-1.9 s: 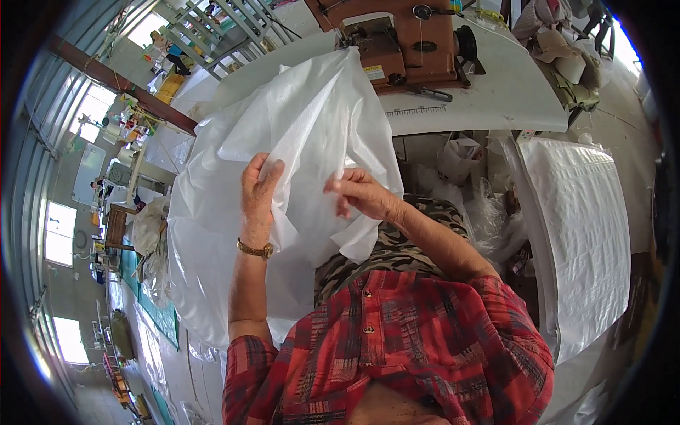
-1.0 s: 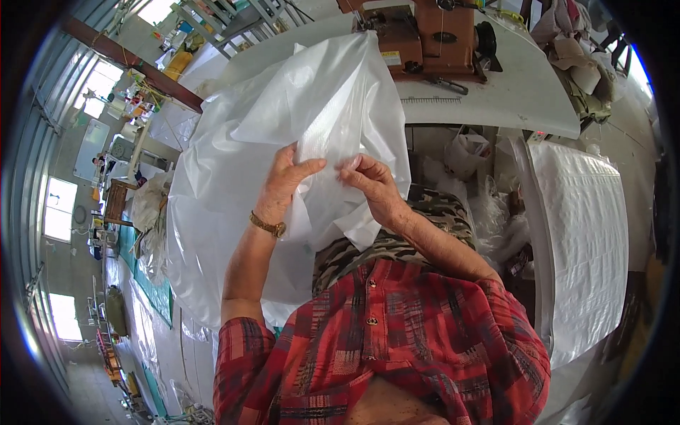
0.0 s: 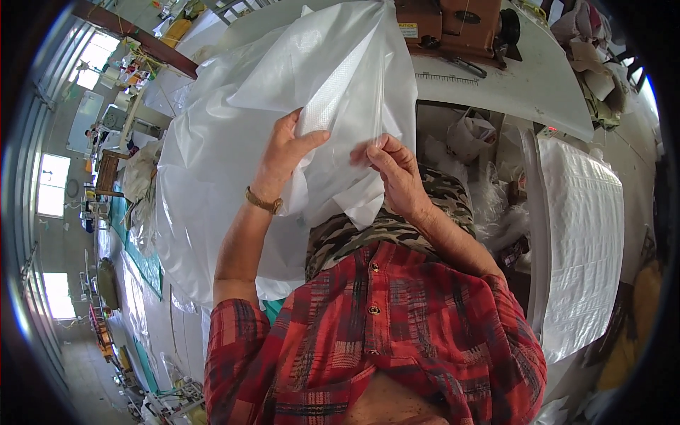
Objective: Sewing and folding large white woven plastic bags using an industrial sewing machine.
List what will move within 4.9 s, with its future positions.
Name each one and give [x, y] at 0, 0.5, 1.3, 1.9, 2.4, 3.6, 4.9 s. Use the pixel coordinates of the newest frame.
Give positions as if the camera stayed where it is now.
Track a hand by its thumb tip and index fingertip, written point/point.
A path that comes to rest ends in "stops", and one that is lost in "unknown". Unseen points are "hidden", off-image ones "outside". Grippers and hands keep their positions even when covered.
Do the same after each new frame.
large white woven plastic bag: [271, 147] [286, 133] [295, 124] [294, 123] [285, 136] [277, 138] [271, 126]
left hand: [327, 130]/[325, 114] [327, 146]/[329, 135] [331, 121]/[327, 130] [371, 138]/[364, 139] [373, 141]/[364, 142] [358, 147]/[348, 144] [370, 5]/outside
right hand: [369, 144]/[369, 154] [335, 156]/[344, 149] [335, 151]/[337, 135] [405, 122]/[418, 115] [370, 186]/[366, 188] [357, 190]/[362, 182] [371, 121]/[370, 112]

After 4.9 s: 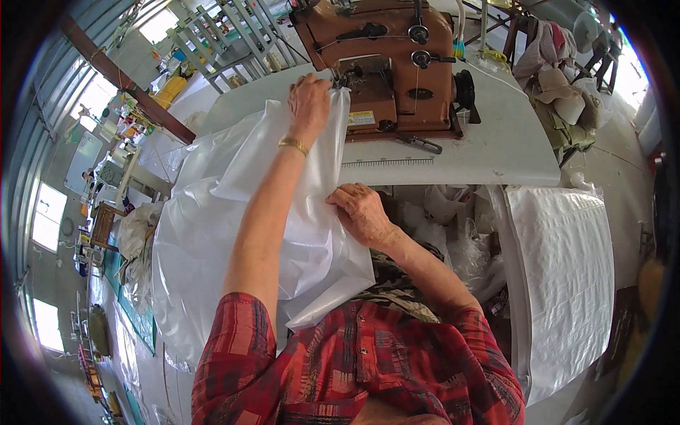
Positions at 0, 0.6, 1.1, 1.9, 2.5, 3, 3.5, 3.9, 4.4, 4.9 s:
large white woven plastic bag: [250, 218] [247, 219] [243, 219] [247, 223] [250, 229] [251, 234] stops
left hand: [334, 92]/[327, 86] [341, 110]/[343, 98] [332, 102]/[340, 92] [338, 108]/[348, 95] [342, 106]/[348, 97] [345, 110]/[343, 94] stops
right hand: [336, 211]/[335, 204] [334, 210]/[335, 203] [350, 131]/[354, 101] [348, 116]/[355, 91] [364, 111]/[349, 85] [365, 119]/[349, 86] [363, 113]/[348, 89] [377, 117]/[351, 84] [362, 103]/[344, 78] [373, 113]/[349, 86]

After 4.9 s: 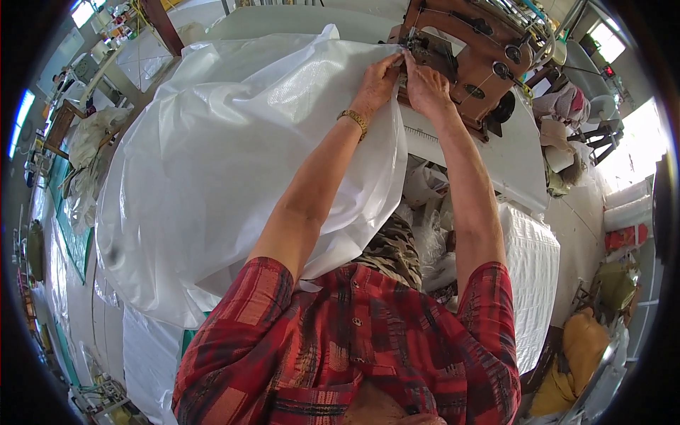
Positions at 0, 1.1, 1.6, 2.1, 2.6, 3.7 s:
large white woven plastic bag: [239, 165] [253, 152] [250, 154] [253, 155] [255, 148] [255, 150]
left hand: [396, 68]/[401, 53] [391, 65]/[390, 69] [395, 68]/[394, 74] [399, 84]/[396, 63] [392, 81]/[397, 63] [392, 74]/[396, 65]
right hand: [418, 84]/[406, 50] [410, 81]/[402, 53] [408, 85]/[405, 55] [404, 89]/[404, 52] [398, 89]/[402, 51] [395, 80]/[403, 56]

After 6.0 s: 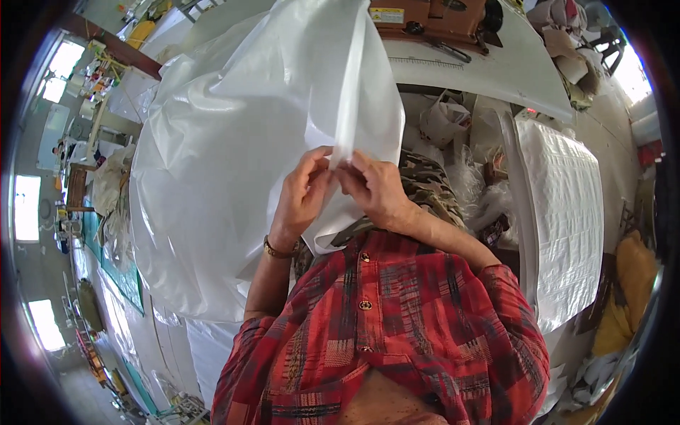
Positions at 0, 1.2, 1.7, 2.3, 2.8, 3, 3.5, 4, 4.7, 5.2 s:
large white woven plastic bag: [255, 154] [256, 153] [254, 139] [244, 122] [238, 123] [236, 131] [233, 141] [226, 142] [221, 137] [237, 143]
left hand: [333, 172]/[330, 153] [350, 145]/[345, 145] [344, 148]/[344, 151] [294, 129]/[293, 132] [311, 150]/[313, 149] [321, 152]/[319, 149] [331, 144]/[321, 126] [303, 129]/[302, 127] [301, 140]/[304, 115] [358, 152]/[367, 128]
right hand: [340, 174]/[350, 170] [365, 158]/[366, 160] [349, 192]/[353, 181] [287, 146]/[289, 134] [308, 139]/[305, 131] [357, 72]/[358, 63] [346, 97]/[342, 81] [347, 53]/[355, 34] [353, 24]/[357, 1] [355, 7]/outside

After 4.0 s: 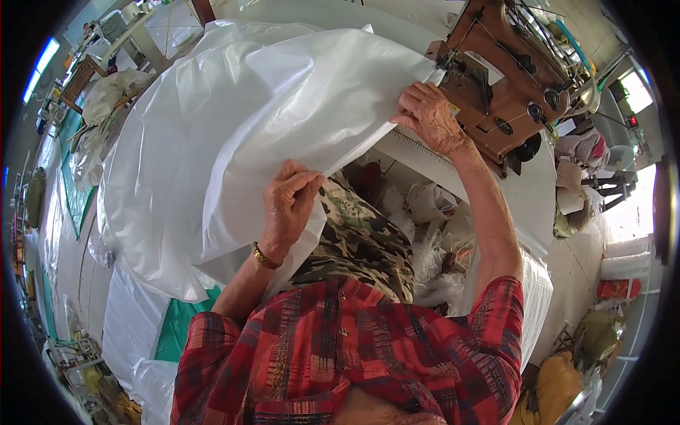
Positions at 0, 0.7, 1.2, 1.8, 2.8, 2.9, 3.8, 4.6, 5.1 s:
large white woven plastic bag: [242, 149] [239, 141] [249, 152] [293, 128] [307, 122] [306, 123] [285, 139] [292, 145] [289, 143]
left hand: [319, 178]/[319, 175] [313, 188]/[327, 167] [356, 221]/[374, 202] [364, 212]/[380, 198] [387, 159]/[393, 126] [349, 189]/[351, 161] [230, 218]/[237, 211] [250, 217]/[252, 207] [221, 180]/[228, 181]
right hand: [393, 124]/[409, 110] [411, 97]/[428, 77] [422, 82]/[436, 76] [431, 99]/[432, 86] [430, 97]/[437, 82] [438, 96]/[444, 83] [342, 185]/[326, 196] [363, 159]/[373, 152] [325, 183]/[327, 182]

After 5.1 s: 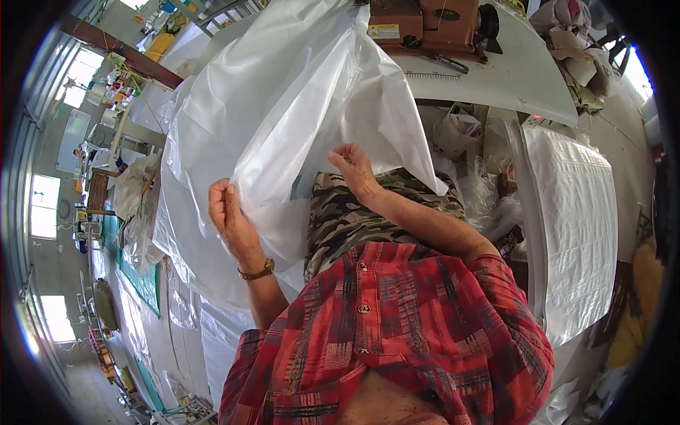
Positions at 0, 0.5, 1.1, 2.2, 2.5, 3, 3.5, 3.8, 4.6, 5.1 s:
large white woven plastic bag: [276, 133] [272, 135] [285, 136] [281, 155] [282, 154] [289, 153] [291, 152] [288, 151] [262, 176] [263, 184]
left hand: [229, 184]/[236, 183] [262, 193]/[259, 196] [226, 179]/[227, 204] [321, 214]/[317, 208] [309, 213]/[305, 208] [311, 232]/[317, 220] [314, 212]/[315, 216] [308, 211]/[310, 215] [314, 226]/[312, 227] [327, 230]/[325, 233]
right hand: [331, 153]/[335, 152] [322, 248]/[321, 244] [323, 243]/[325, 248] [334, 236]/[340, 227] [329, 244]/[336, 235] [328, 260]/[322, 245] [432, 149]/[447, 125] [437, 177]/[443, 159] [351, 269]/[370, 268] [349, 265]/[340, 259]

